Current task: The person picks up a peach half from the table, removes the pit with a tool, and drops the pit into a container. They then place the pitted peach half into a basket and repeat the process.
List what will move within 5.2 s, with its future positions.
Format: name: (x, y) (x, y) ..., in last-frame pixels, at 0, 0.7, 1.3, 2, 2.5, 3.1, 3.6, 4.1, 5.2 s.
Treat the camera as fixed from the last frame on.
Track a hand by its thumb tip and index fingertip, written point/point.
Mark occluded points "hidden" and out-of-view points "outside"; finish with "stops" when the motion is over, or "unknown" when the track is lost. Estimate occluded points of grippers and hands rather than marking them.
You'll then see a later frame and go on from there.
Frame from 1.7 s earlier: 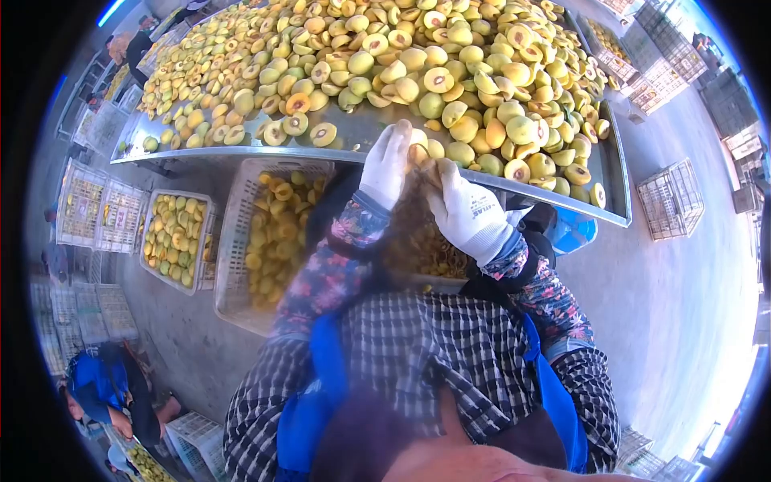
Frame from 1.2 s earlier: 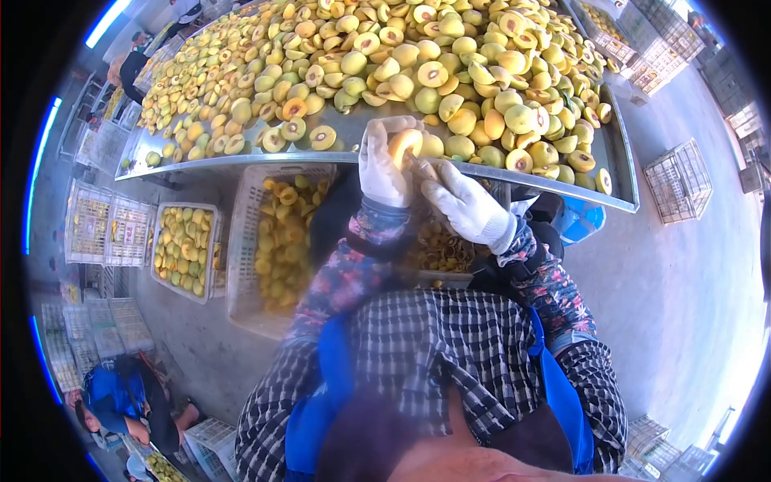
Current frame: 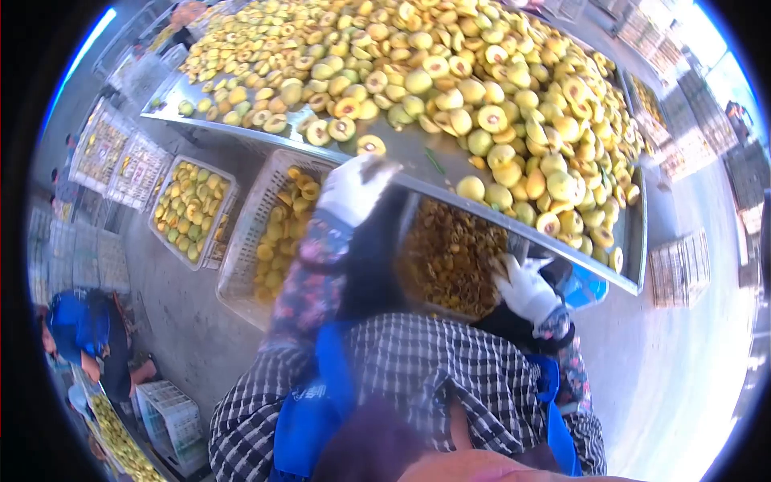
pitting tool: (498, 265) (486, 236) (470, 184) (468, 210) (500, 268) (488, 264) (490, 199) (482, 209) (477, 223)
yellow peach half: (371, 147) (402, 126) (459, 166) (472, 197) hidden hidden hidden hidden hidden
yellow peach half: (342, 129) (342, 129) (342, 129) (342, 129) (342, 129) (387, 138) (450, 155) (465, 191) (470, 201)
left hand: (393, 173)/(389, 163) (406, 120)/(413, 114) (433, 136)/(461, 138) (467, 154)/(483, 176) (404, 175)/(399, 171) (358, 127)/(347, 116) (418, 127)/(459, 129) (449, 150)/(479, 163) (468, 174)/(479, 179)
right hand: (500, 278)/(502, 262) (494, 254)/(486, 241) (466, 211)/(478, 189) (486, 231)/(464, 226) (499, 297)/(494, 281) (496, 286)/(491, 256) (488, 220)/(496, 193) (479, 228)/(496, 211) (473, 246)/(484, 229)

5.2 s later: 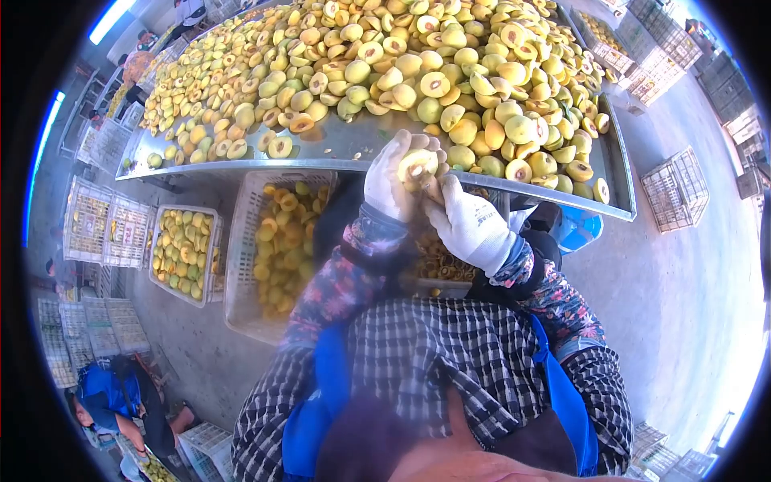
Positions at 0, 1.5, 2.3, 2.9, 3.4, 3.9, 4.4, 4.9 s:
pitting tool: (429, 184) (465, 226) (481, 191) (468, 192) (464, 185) (462, 193) (462, 182) (460, 202)
yellow peach half: hidden hidden (406, 131) (407, 143) (413, 165) (422, 174) (418, 174) (403, 172)
left hand: (402, 140)/(419, 142) (310, 123)/(303, 106) (375, 111)/(406, 109) (383, 124)/(406, 116) (390, 138)/(414, 136) (411, 159)/(425, 154) (398, 151)/(417, 141) (380, 151)/(392, 149)
right hand: (430, 209)/(438, 189) (475, 250)/(466, 226) (489, 213)/(490, 183) (478, 213)/(482, 176) (476, 192)/(469, 175) (469, 201)/(458, 180) (458, 214)/(464, 182) (459, 216)/(456, 208)

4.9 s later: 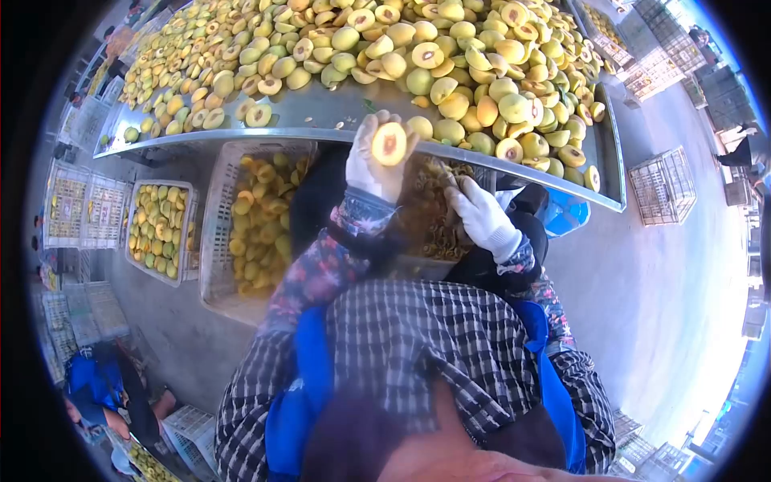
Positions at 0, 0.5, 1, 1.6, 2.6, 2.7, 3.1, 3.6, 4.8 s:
pitting tool: (449, 178) (429, 163) (423, 182) (434, 189) (424, 196) (426, 205) (444, 226) (434, 218) (401, 137)
yellow peach half: (389, 143) (410, 151) (413, 165) (421, 173) (420, 166) (414, 165) (286, 160) hidden hidden
yellow peach half: (258, 116) (258, 116) (258, 116) (258, 116) (258, 116) (258, 116) (258, 116) hidden (386, 120)
left hand: (366, 120)/(379, 118) (391, 126)/(406, 125) (396, 125)/(421, 142) (415, 132)/(433, 158) (395, 122)/(414, 138) (386, 123)/(407, 139) (274, 132)/(286, 135) (267, 102)/(256, 101) (356, 89)/(386, 95)
right hand: (449, 194)/(445, 185) (428, 184)/(438, 164) (427, 205)/(436, 176) (432, 209)/(438, 187) (421, 215)/(430, 197) (423, 224)/(430, 205) (455, 243)/(448, 209) (441, 242)/(431, 214) (408, 165)/(414, 131)

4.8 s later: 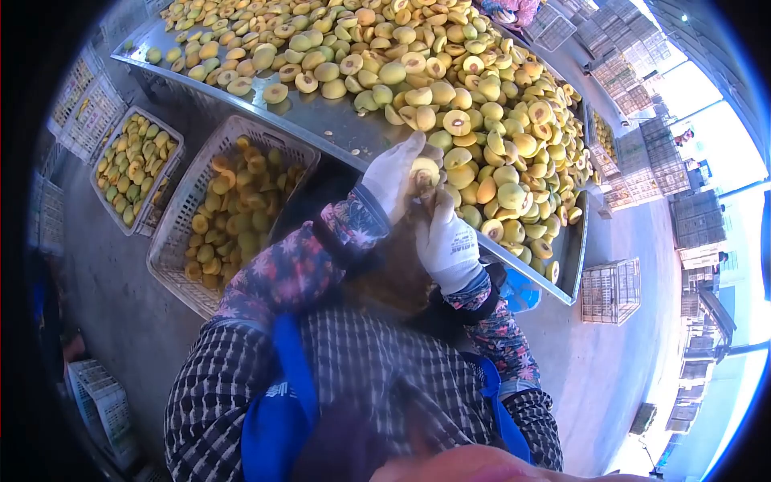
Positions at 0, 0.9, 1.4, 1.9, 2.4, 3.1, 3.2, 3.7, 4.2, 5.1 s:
pitting tool: (428, 193) (424, 210) (438, 248) (417, 280) (420, 270) (454, 216) (451, 213) (435, 215) (429, 226) (435, 226)
yellow peach half: (423, 174) (430, 195) (404, 200) hidden hidden hidden hidden hidden hidden hidden
yellow peach half: hidden hidden hidden hidden hidden (423, 174) (422, 180) (435, 192) (432, 206) (441, 208)
left hand: (415, 136)/(432, 152) (430, 152)/(447, 180) (405, 160)/(417, 177) (330, 116)/(325, 101) (380, 105)/(373, 78) (416, 150)/(432, 150) (408, 150)/(435, 154) (419, 164)/(443, 170) (429, 174)/(441, 190) (445, 187)/(450, 188)
right hand: (423, 218)/(440, 192) (435, 217)/(415, 224) (441, 262)/(423, 261) (425, 295)/(424, 275) (423, 287)/(423, 258) (447, 232)/(468, 205) (444, 231)/(462, 207) (423, 240)/(452, 215) (419, 248)/(434, 229) (436, 243)/(424, 237)

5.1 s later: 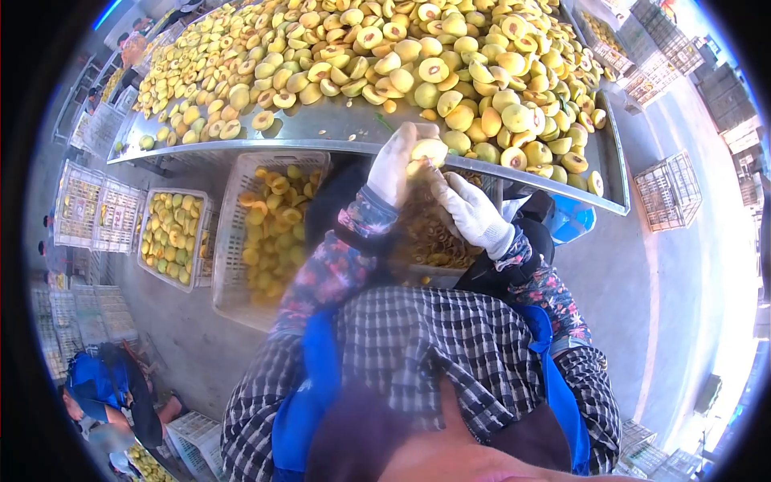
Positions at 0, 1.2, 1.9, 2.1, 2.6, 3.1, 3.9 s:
pitting tool: (431, 175) (454, 214) (454, 211) (469, 207) (484, 210) (470, 232) (406, 233)
yellow peach half: (428, 154) (287, 171) hidden hidden hidden hidden hidden
yellow peach half: hidden hidden hidden hidden (421, 144) (416, 194) (384, 220)
left hand: (420, 132)/(431, 132) (274, 154)/(281, 143) (436, 147)/(432, 125) (438, 137)/(431, 119) (393, 129)/(431, 119) (374, 159)/(417, 155) (362, 188)/(398, 181)
right hand: (436, 190)/(428, 189) (462, 231)/(457, 200) (450, 238)/(454, 209) (472, 227)/(472, 200) (487, 229)/(489, 198) (467, 246)/(481, 215) (413, 254)/(415, 218)

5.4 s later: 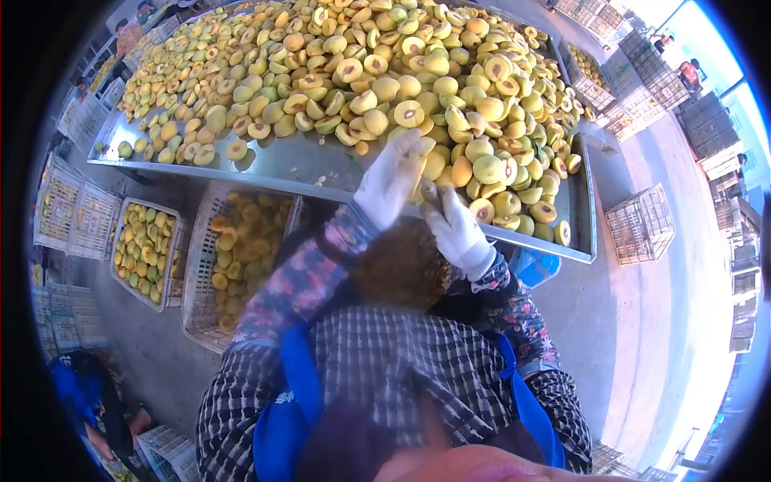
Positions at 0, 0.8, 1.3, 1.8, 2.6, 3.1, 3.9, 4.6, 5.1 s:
pitting tool: (430, 194) (409, 211) (398, 222) (434, 273) (422, 260) (409, 253) (401, 185) (397, 202) (419, 255)
yellow peach half: (419, 154) (406, 193) (404, 200) (274, 210) hidden hidden hidden hidden hidden
yellow peach half: hidden hidden hidden hidden hidden hidden (390, 166) (399, 183) (395, 194)
left hand: (408, 161)/(414, 146) (378, 143)/(404, 172) (370, 148)/(395, 173) (269, 185)/(276, 196) (347, 169)/(349, 140) (353, 170)/(350, 145) (356, 140)/(396, 140) (381, 154)/(412, 155) (382, 159)/(403, 164)
right hand: (423, 215)/(429, 196) (408, 234)/(407, 214) (406, 251)/(393, 244) (438, 283)/(438, 262) (422, 279)/(420, 252) (410, 269)/(408, 245) (398, 204)/(413, 183) (404, 224)/(390, 216) (425, 272)/(424, 260)

